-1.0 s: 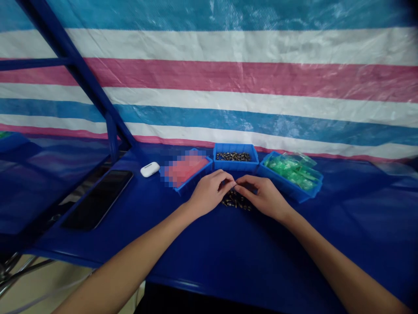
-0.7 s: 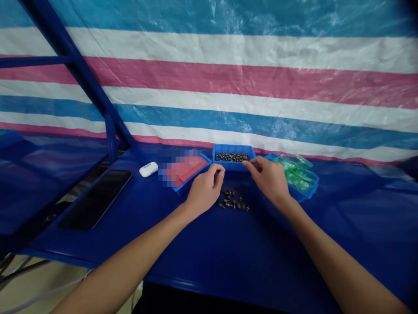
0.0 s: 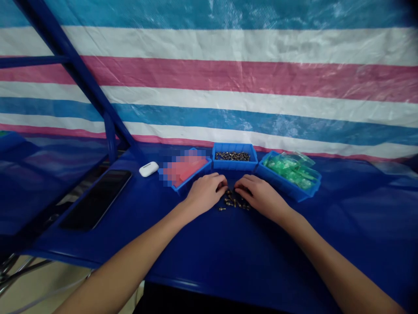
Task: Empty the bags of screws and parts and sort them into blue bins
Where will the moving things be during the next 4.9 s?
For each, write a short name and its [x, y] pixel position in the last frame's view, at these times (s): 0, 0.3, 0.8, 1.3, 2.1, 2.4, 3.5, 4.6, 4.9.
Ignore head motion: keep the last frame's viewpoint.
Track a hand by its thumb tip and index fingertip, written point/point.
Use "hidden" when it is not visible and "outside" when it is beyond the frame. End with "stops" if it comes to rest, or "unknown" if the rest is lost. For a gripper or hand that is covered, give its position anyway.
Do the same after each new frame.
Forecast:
small dark metal screw: hidden [235, 188] [234, 183] [236, 174] hidden hidden hidden hidden hidden
left hand: [226, 188]/[226, 188] [229, 188]/[231, 185] [232, 186]/[233, 186] [229, 184]/[230, 178] [226, 183]/[227, 185] [230, 182]/[231, 182] [229, 179]/[227, 179] [229, 189]/[225, 188] [233, 193]/[225, 190]
right hand: [238, 190]/[235, 191] [240, 185]/[236, 186] [238, 187]/[234, 181] [241, 174]/[238, 171] [237, 191]/[236, 191] [239, 185]/[235, 183] [246, 108]/[254, 84] [249, 194]/[241, 193] [246, 194]/[238, 196]

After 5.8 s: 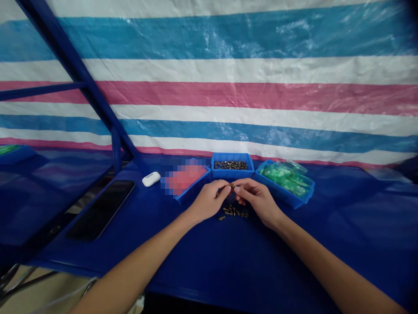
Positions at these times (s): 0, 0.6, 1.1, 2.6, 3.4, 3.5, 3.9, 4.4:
small dark metal screw: [233, 186] [230, 188] [235, 167] hidden hidden hidden hidden hidden
small dark metal screw: hidden hidden hidden hidden hidden [242, 214] [238, 197] [238, 198]
left hand: [231, 187]/[233, 193] [231, 194]/[229, 199] [225, 190]/[226, 189] [231, 187]/[230, 191] [227, 194]/[228, 195] [227, 195]/[228, 195] [234, 198]/[236, 195] [236, 200]/[237, 199]
right hand: [236, 190]/[232, 185] [237, 197]/[227, 189] [238, 169]/[236, 159] [234, 193]/[230, 190] [245, 220]/[244, 211] [246, 213]/[245, 211] [243, 201]/[238, 192] [241, 199]/[238, 199]

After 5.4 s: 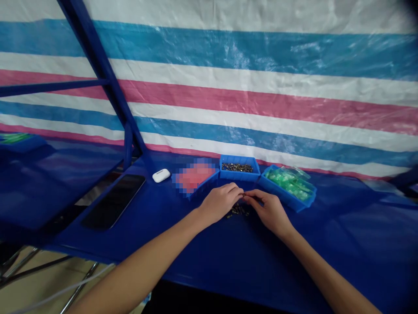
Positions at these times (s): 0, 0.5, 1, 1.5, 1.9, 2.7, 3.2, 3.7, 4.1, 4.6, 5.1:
small dark metal screw: [244, 194] [246, 185] hidden hidden hidden hidden hidden hidden hidden hidden hidden
small dark metal screw: hidden hidden [246, 208] [243, 192] [242, 192] [242, 192] [254, 177] hidden hidden hidden hidden
small dark metal screw: hidden hidden hidden hidden hidden hidden hidden hidden [239, 200] [240, 192] [243, 189]
left hand: [242, 197]/[242, 195] [240, 192]/[243, 184] [236, 192]/[237, 189] [238, 192]/[240, 189] [241, 195]/[243, 194] [240, 194]/[242, 191] [235, 192]/[237, 191] [235, 193]/[235, 194] [236, 193]/[236, 195] [237, 192]/[239, 192] [240, 190]/[243, 189]
right hand: [246, 197]/[242, 197] [250, 189]/[247, 185] [248, 207]/[248, 203] [249, 197]/[243, 192] [247, 196]/[239, 184] [244, 192]/[241, 194] [253, 179]/[251, 176] [243, 204]/[243, 206] [242, 201]/[241, 202] [244, 194]/[241, 192] [245, 193]/[244, 187]

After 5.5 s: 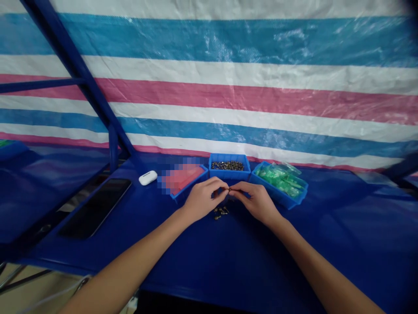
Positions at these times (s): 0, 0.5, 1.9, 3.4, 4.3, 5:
small dark metal screw: [229, 189] [238, 173] hidden hidden hidden hidden
small dark metal screw: hidden hidden hidden [227, 200] [233, 181] hidden
left hand: [227, 191]/[230, 191] [222, 186]/[225, 176] [225, 193]/[226, 192] [222, 188]/[224, 189] [218, 179]/[225, 185] [216, 177]/[221, 187]
right hand: [231, 193]/[228, 194] [238, 177]/[241, 172] [230, 193]/[227, 193] [229, 204]/[226, 201] [236, 186]/[235, 177] [222, 212]/[219, 211]

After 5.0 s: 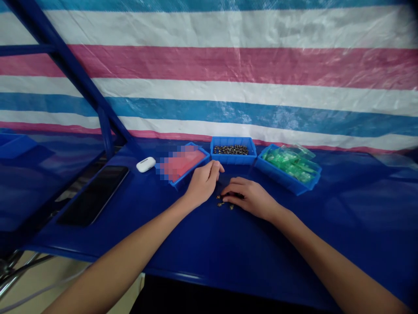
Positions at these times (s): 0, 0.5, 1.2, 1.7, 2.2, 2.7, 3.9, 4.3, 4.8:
small dark metal screw: [222, 198] [233, 176] [232, 178] [238, 171] hidden hidden hidden hidden hidden
small dark metal screw: hidden hidden hidden hidden hidden [222, 203] [234, 179] [234, 184] [242, 165]
left hand: [218, 162]/[224, 173] [231, 178]/[232, 177] [229, 180]/[231, 180] [230, 178]/[232, 171] [225, 173]/[228, 174] [224, 173]/[226, 174] [232, 181]/[234, 179] [234, 184]/[236, 183] [226, 181]/[233, 165]
right hand: [225, 199]/[222, 198] [236, 179]/[236, 175] [235, 181]/[231, 181] [243, 177]/[240, 171] [235, 184]/[232, 180] [226, 207]/[222, 204] [236, 180]/[235, 183] [236, 185]/[235, 187] [245, 171]/[244, 166]

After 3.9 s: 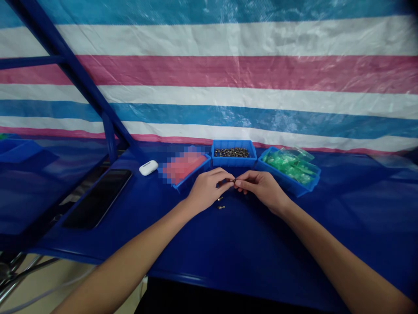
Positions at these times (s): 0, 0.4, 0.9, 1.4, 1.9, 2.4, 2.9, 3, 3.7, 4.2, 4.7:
small dark metal screw: [234, 181] [235, 186] [242, 167] hidden hidden hidden hidden hidden hidden hidden hidden
small dark metal screw: [220, 199] [220, 199] [220, 199] [220, 199] [228, 184] [233, 177] [234, 179] [235, 175] hidden hidden hidden
small dark metal screw: [221, 208] [221, 208] [221, 208] [221, 208] [221, 208] [221, 208] [221, 208] [221, 208] [217, 211] [233, 179] [234, 182]
left hand: [233, 183]/[235, 181] [235, 186]/[237, 185] [227, 183]/[234, 168] [217, 172]/[224, 164] [222, 173]/[228, 169] [231, 178]/[232, 180] [233, 180]/[234, 179] [234, 181]/[235, 176] [221, 171]/[225, 167] [230, 178]/[234, 180] [235, 184]/[236, 182]
right hand: [237, 182]/[235, 185] [237, 187]/[236, 189] [246, 173]/[245, 169] [229, 192]/[222, 185] [230, 187]/[229, 183] [235, 180]/[232, 176] [240, 183]/[231, 179] [243, 183]/[235, 175] [220, 216]/[218, 211] [236, 182]/[235, 176] [238, 182]/[235, 173]

